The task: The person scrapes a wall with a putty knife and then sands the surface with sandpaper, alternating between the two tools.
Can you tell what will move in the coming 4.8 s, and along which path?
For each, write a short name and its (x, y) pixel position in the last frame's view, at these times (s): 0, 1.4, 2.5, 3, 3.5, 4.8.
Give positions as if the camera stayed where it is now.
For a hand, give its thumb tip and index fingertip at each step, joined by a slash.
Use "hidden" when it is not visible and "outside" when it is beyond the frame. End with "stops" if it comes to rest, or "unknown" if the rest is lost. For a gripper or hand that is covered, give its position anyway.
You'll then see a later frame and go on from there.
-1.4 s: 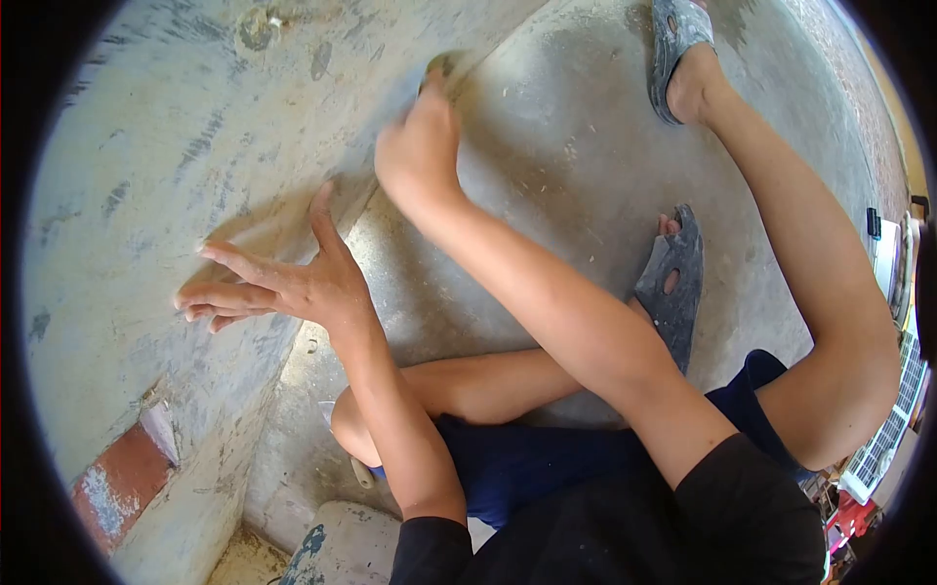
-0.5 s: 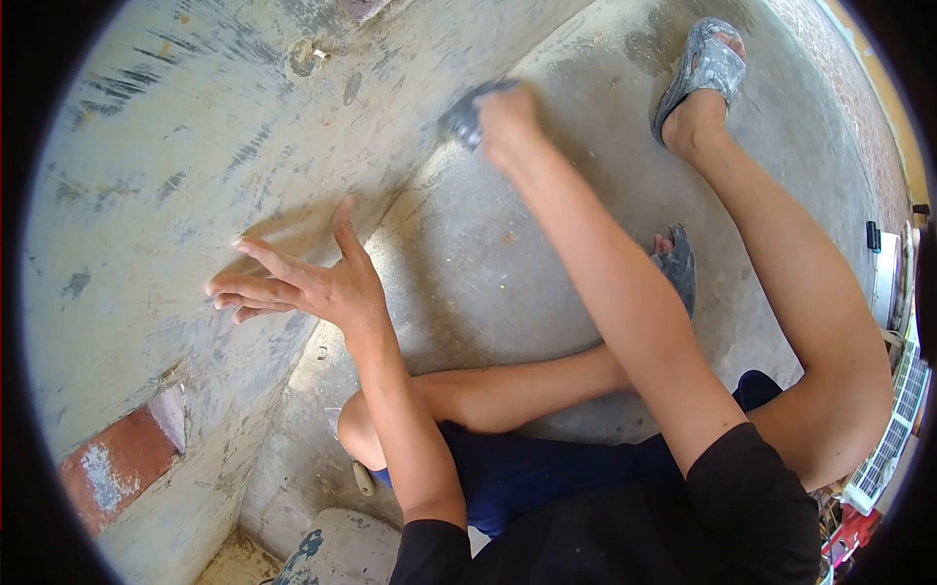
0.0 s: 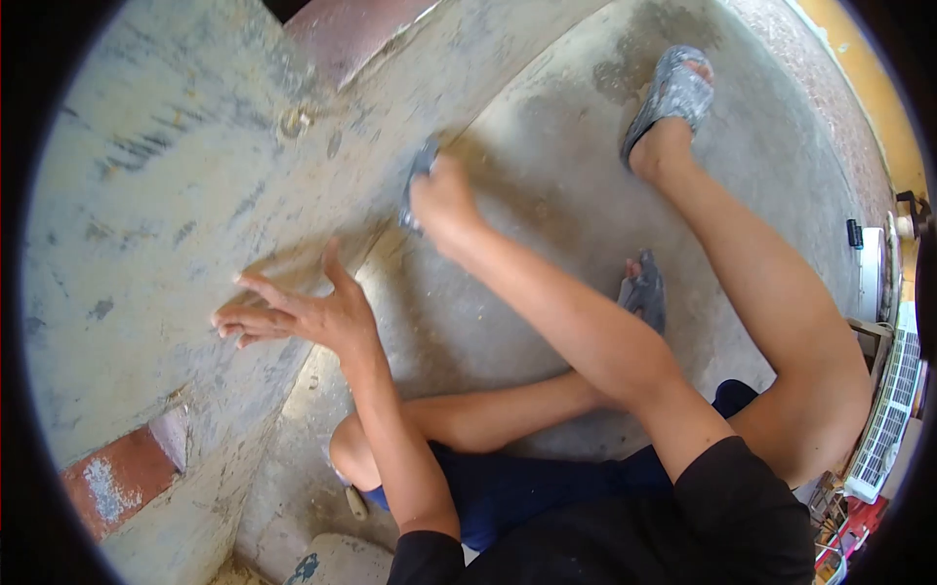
dark gray folded sandpaper: (419, 184) (393, 188) (429, 175) (405, 226) (438, 225) (453, 297)
right hand: (432, 162)/(426, 155) (394, 195)/(396, 174) (429, 172)/(423, 161) (415, 202)/(411, 197) (438, 226)/(431, 216) (460, 273)/(446, 269)

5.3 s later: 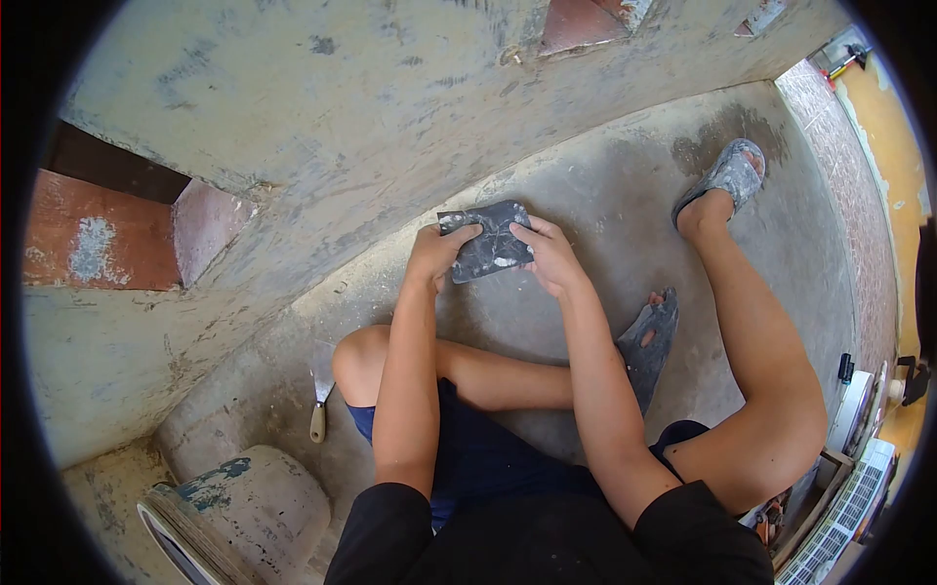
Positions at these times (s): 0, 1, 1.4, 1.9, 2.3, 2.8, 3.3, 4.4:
dark gray folded sandpaper: (488, 241) (494, 188) (493, 185) (492, 183) (482, 189) (498, 183) (469, 196) (461, 195)
left hand: (481, 230)/(477, 230) (464, 187)/(472, 182) (464, 184)/(472, 178) (461, 185)/(466, 177) (452, 191)/(455, 183) (467, 184)/(473, 178) (442, 197)/(445, 189) (438, 190)/(441, 181)
right hand: (512, 227)/(502, 227) (513, 168)/(511, 162) (510, 166)/(509, 161) (504, 166)/(504, 157) (494, 171)/(495, 161) (509, 164)/(511, 157) (485, 174)/(487, 167) (491, 172)/(491, 162)

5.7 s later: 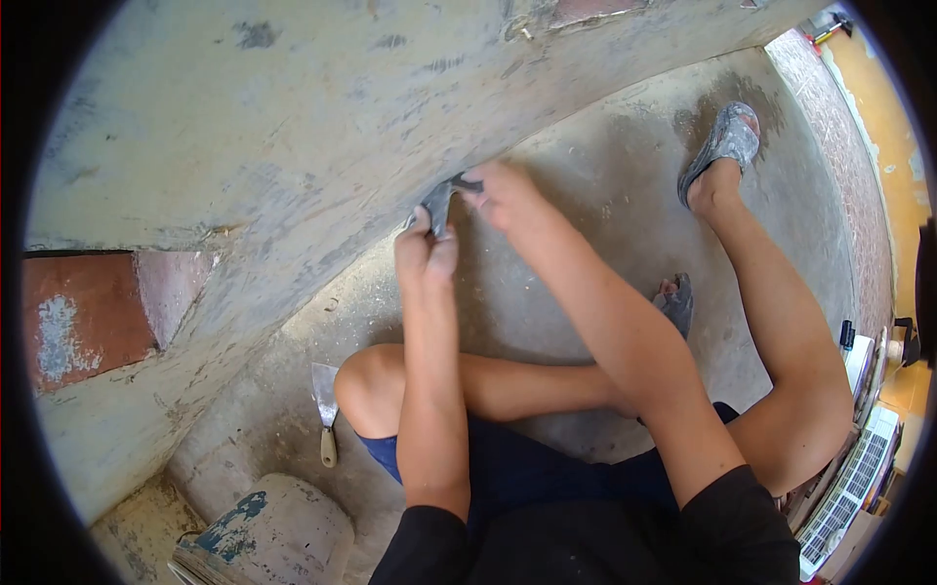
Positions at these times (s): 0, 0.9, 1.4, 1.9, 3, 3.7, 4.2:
dark gray folded sandpaper: (442, 199) (470, 184) (505, 248) (526, 228) (463, 172) (448, 181) (442, 184)
left hand: (426, 196)/(428, 187) (440, 184)/(443, 176) (476, 224)/(483, 220) (450, 214)/(441, 216) (386, 181)/(230, 238) unknown
right hand: (473, 167)/(475, 154) (490, 157)/(491, 148) (548, 224)/(519, 220) (540, 224)/(527, 216) (446, 188)/(466, 161) (435, 184)/(455, 166) (440, 187)/(445, 167)

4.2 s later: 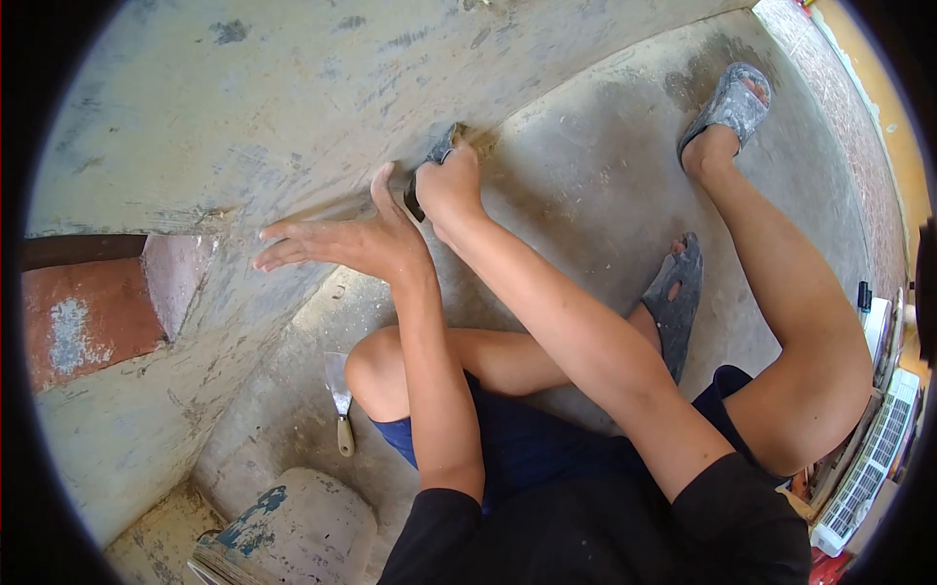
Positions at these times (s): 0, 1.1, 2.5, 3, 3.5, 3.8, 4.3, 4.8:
dark gray folded sandpaper: (433, 161) (446, 160) (432, 163) (431, 159) (456, 139) (437, 161) (428, 175) (414, 177)
right hand: (431, 164)/(435, 145) (435, 170)/(440, 139) (441, 164)/(446, 138) (439, 160)/(446, 136) (463, 146)/(464, 125) (452, 168)/(450, 142) (441, 174)/(428, 157) (427, 183)/(418, 175)

